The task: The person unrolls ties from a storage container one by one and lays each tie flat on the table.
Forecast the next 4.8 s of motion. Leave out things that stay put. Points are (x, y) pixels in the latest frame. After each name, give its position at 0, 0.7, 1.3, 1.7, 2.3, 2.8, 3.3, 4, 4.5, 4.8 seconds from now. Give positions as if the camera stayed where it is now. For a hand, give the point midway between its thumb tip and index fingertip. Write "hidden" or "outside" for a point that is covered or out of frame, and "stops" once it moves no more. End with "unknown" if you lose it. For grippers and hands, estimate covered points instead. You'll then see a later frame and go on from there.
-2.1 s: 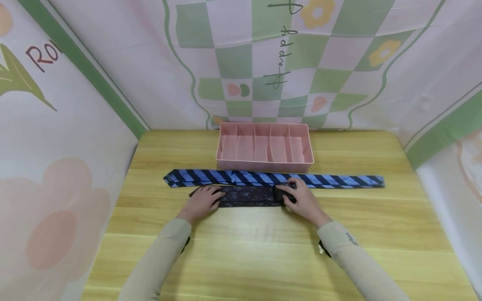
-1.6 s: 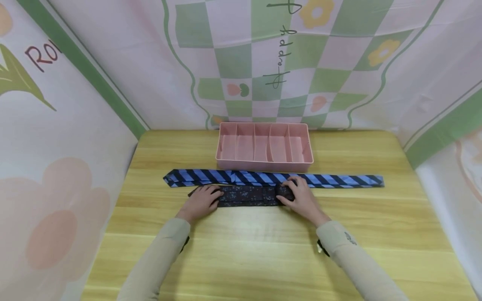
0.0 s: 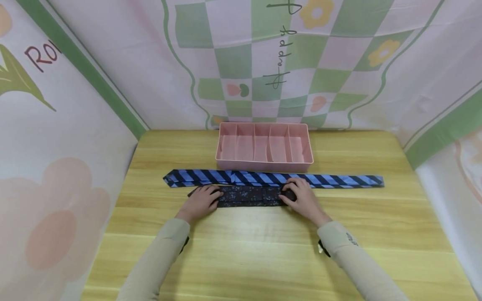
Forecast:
left hand: (231, 197) (229, 197) (228, 196) (227, 196) (225, 196) (223, 196) (224, 196) (222, 196) stops
right hand: (292, 194) (296, 191) (299, 192) (303, 191) (302, 192) (305, 191) (307, 191) (313, 190) (315, 190) (316, 192)

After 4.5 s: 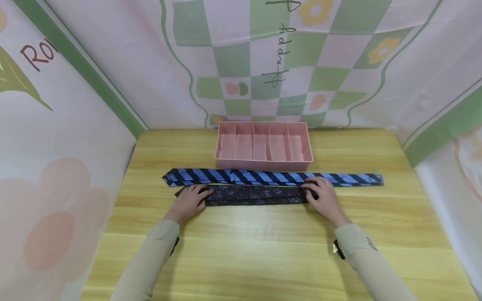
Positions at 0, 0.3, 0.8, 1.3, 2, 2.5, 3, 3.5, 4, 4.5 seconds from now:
right hand: (314, 188) (316, 190) (319, 189) (319, 191) (323, 191) (327, 190) (328, 190) (332, 189) (334, 191) (336, 191)

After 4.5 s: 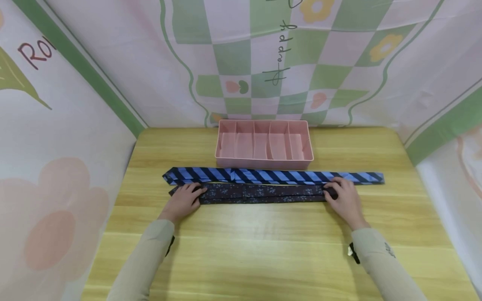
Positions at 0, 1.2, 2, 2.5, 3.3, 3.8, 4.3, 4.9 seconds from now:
right hand: (336, 190) (342, 189) (345, 190) (350, 190) (355, 188) (355, 189) (357, 189) (363, 188)

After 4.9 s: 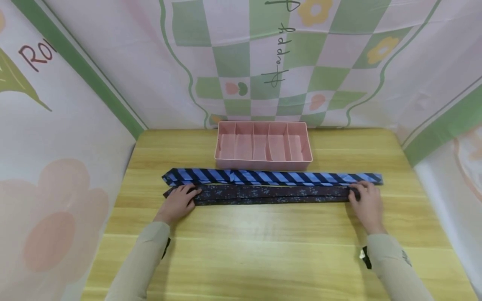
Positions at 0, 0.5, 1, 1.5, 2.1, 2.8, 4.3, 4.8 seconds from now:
dark floral tie: (264, 195) (265, 195) (266, 195) (267, 195) (268, 194) (271, 194) (275, 194) (276, 194)
right hand: (361, 189) (363, 189) (364, 191) (369, 191) (376, 191) (379, 190) (396, 191) (397, 190)

